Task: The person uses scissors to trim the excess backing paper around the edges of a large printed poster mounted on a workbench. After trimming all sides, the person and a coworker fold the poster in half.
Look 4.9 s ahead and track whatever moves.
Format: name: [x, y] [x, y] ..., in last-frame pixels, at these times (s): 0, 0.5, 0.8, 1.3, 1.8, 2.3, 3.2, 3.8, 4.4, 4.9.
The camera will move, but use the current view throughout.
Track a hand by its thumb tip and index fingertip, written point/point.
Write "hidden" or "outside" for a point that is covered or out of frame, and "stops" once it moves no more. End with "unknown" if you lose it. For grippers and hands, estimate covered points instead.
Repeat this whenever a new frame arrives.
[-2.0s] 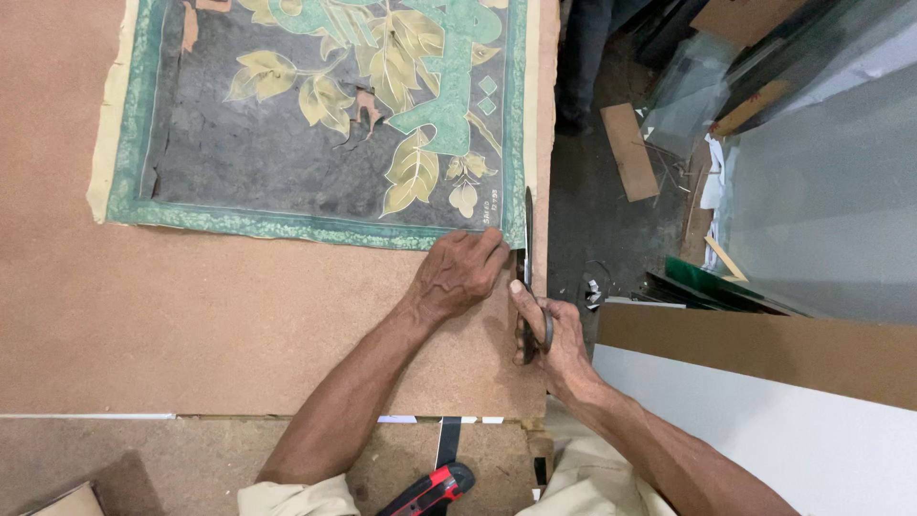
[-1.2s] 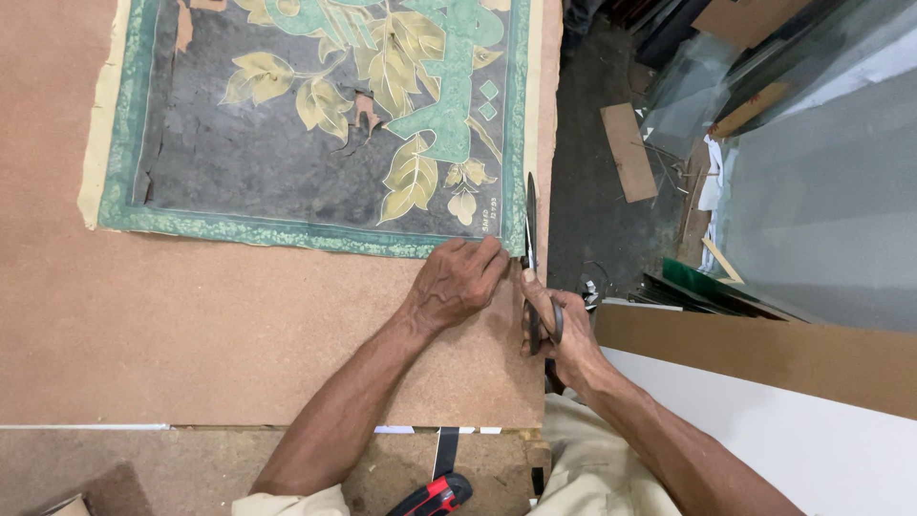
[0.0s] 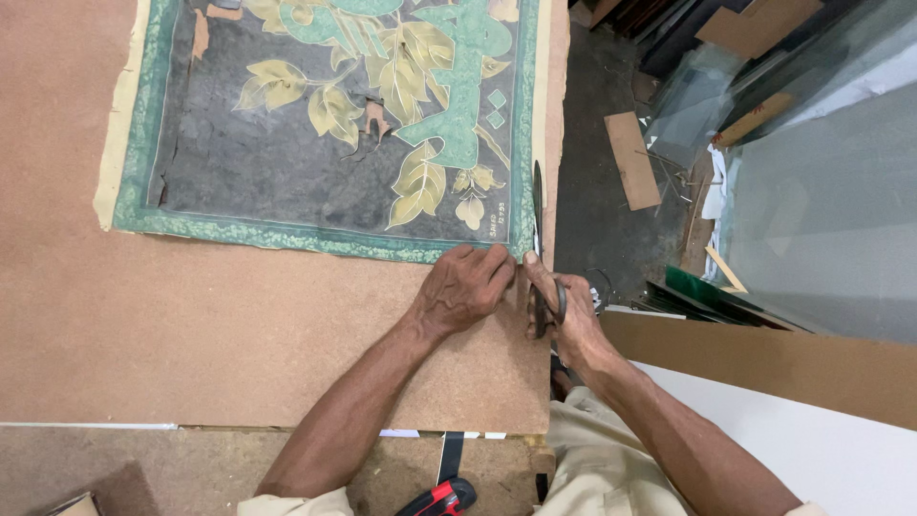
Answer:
large black metal scissors: [539, 249] [539, 232] [539, 231] [540, 205] [540, 198] [541, 175] [543, 149] [542, 133] [540, 114] [543, 97]
right hand: [533, 260]/[536, 300] [535, 236]/[539, 282] [527, 240]/[534, 275] [536, 208]/[535, 255] [534, 197]/[541, 244] [534, 177]/[539, 222] [536, 143]/[545, 190] [534, 127]/[543, 172] [527, 111]/[540, 155] [536, 84]/[544, 137]

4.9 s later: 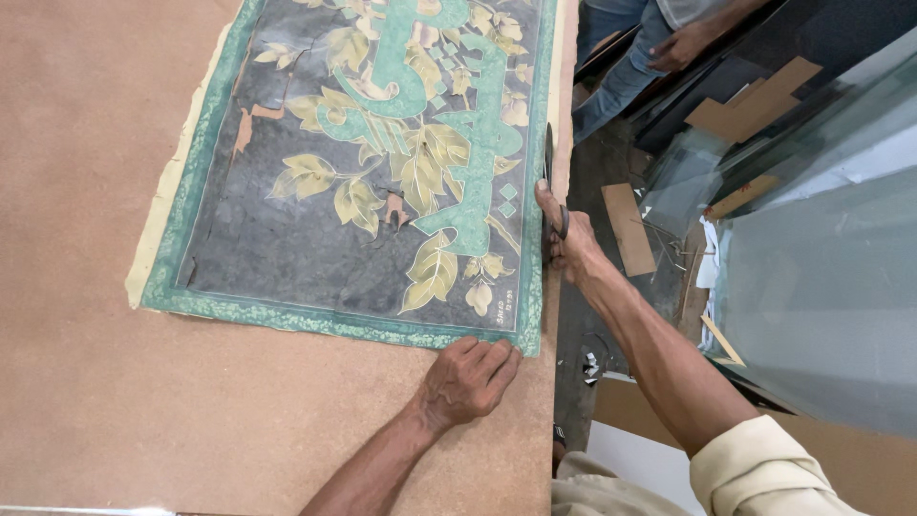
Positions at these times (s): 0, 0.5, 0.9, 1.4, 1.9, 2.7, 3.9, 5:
large black metal scissors: [549, 196] [557, 211] [626, 284] [706, 242] [706, 166] outside outside outside
left hand: [508, 365]/[511, 355] [508, 362]/[508, 354] [500, 357]/[498, 344] [611, 242]/[590, 211] [669, 166]/[646, 142] outside outside outside
right hand: [542, 186]/[548, 229] [569, 199]/[567, 248] [641, 291]/[622, 332] [711, 278]/[715, 293] [707, 202]/[716, 212] outside outside outside

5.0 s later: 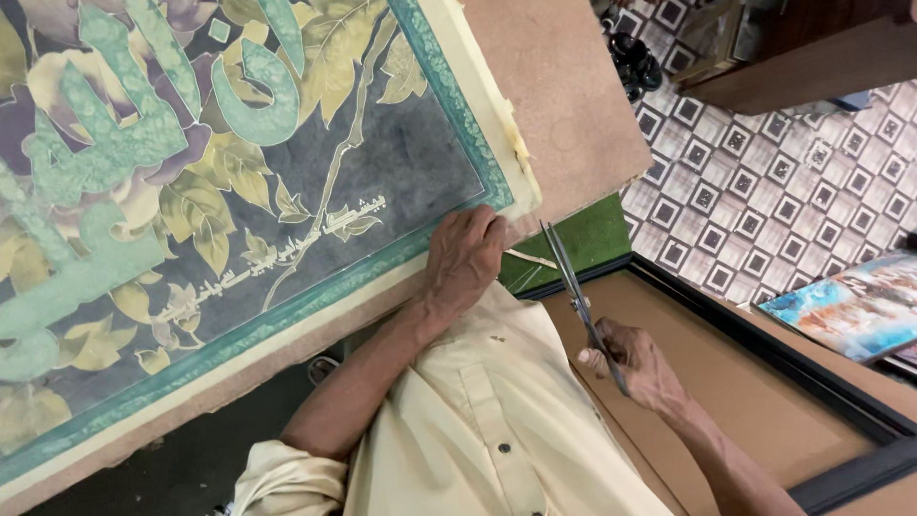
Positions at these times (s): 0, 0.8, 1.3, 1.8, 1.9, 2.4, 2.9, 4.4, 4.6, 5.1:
large black metal scissors: [580, 304] [551, 267] [552, 265] [545, 254] [545, 249] [570, 284] [550, 258] [540, 235] [537, 226] [534, 220]
left hand: [499, 238]/[499, 232] [501, 230]/[500, 221] [515, 234]/[503, 222] [518, 239]/[506, 225] [521, 225]/[513, 206] [548, 198]/[546, 186] [503, 228]/[502, 223] [508, 225]/[506, 219] [512, 224]/[509, 219] [511, 227]/[512, 208]
right hand: [580, 356]/[603, 360] [551, 306]/[571, 322] [550, 301]/[569, 318] [548, 288]/[564, 311] [546, 283]/[564, 305] [557, 290]/[574, 314] [553, 289]/[570, 312] [541, 268]/[560, 292] [540, 258]/[559, 281] [535, 252]/[559, 278]

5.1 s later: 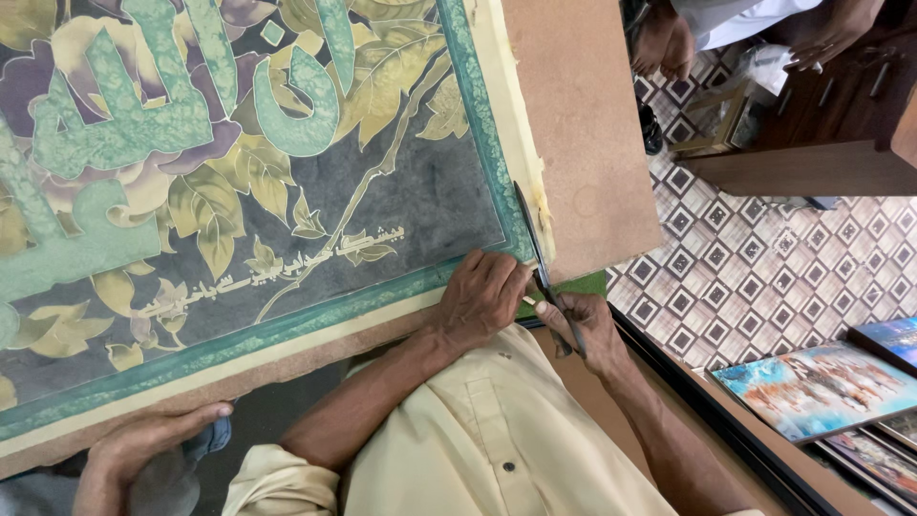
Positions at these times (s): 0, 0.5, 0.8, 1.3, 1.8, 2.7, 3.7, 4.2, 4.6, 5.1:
large black metal scissors: [542, 272] [539, 255] [537, 239] [533, 226] [529, 208] [523, 185] [512, 147] [504, 122] [496, 88] [489, 69]
right hand: [538, 304]/[555, 332] [531, 288]/[543, 314] [536, 270]/[533, 296] [527, 256]/[529, 287] [528, 232]/[533, 268] [518, 211]/[523, 244] [505, 175]/[526, 217] [495, 151]/[523, 191] [495, 108]/[515, 163] [486, 84]/[505, 143]

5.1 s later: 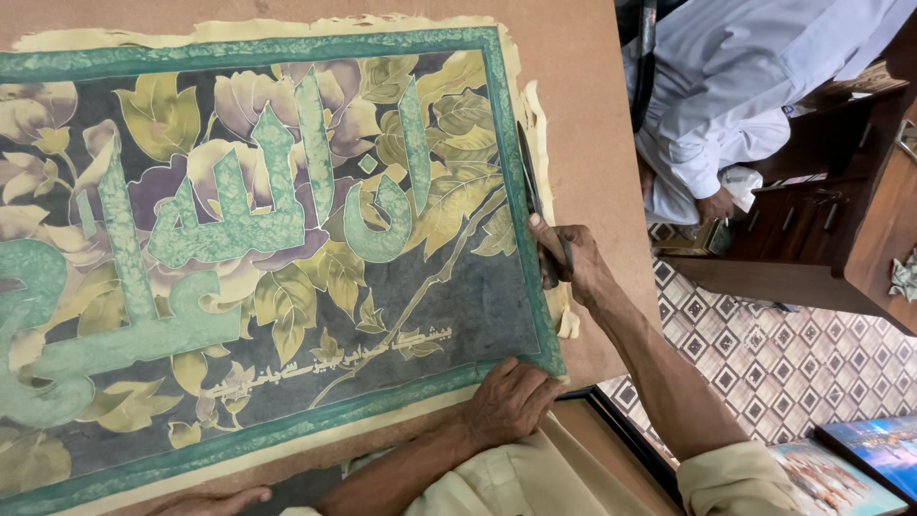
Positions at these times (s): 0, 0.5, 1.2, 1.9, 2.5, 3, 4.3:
large black metal scissors: [537, 205] [534, 197] [531, 168] [526, 132] [524, 117] [522, 109] [591, 66]
right hand: [535, 217]/[544, 262] [529, 212]/[540, 254] [528, 174]/[533, 219] [523, 138]/[533, 186] [520, 124]/[532, 171] [515, 115]/[529, 160] [591, 56]/[590, 111]

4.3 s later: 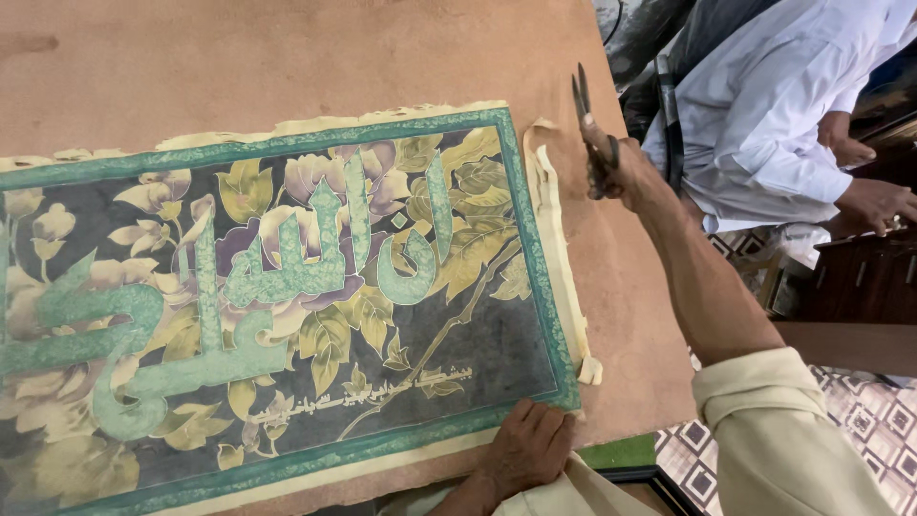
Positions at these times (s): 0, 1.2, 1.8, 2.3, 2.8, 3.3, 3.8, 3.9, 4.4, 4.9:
large black metal scissors: [589, 129] outside [705, 419] [686, 367] [669, 369] [643, 385] [634, 387] [635, 388] [628, 387] [609, 389]
cream paper edge strip: [562, 261] [616, 379] [712, 500] hidden hidden hidden hidden hidden hidden hidden
left hand: [569, 438]/[569, 417] [659, 454]/[661, 468] [584, 478]/[584, 467] [586, 441]/[581, 430] stops
right hand: [587, 121]/[594, 167] outside [730, 473]/[753, 470] [737, 398]/[733, 379] [722, 389]/[733, 374] [681, 404]/[701, 383] [667, 400]/[699, 387] [671, 404]/[698, 390] [664, 398]/[687, 389] [648, 404]/[664, 388]

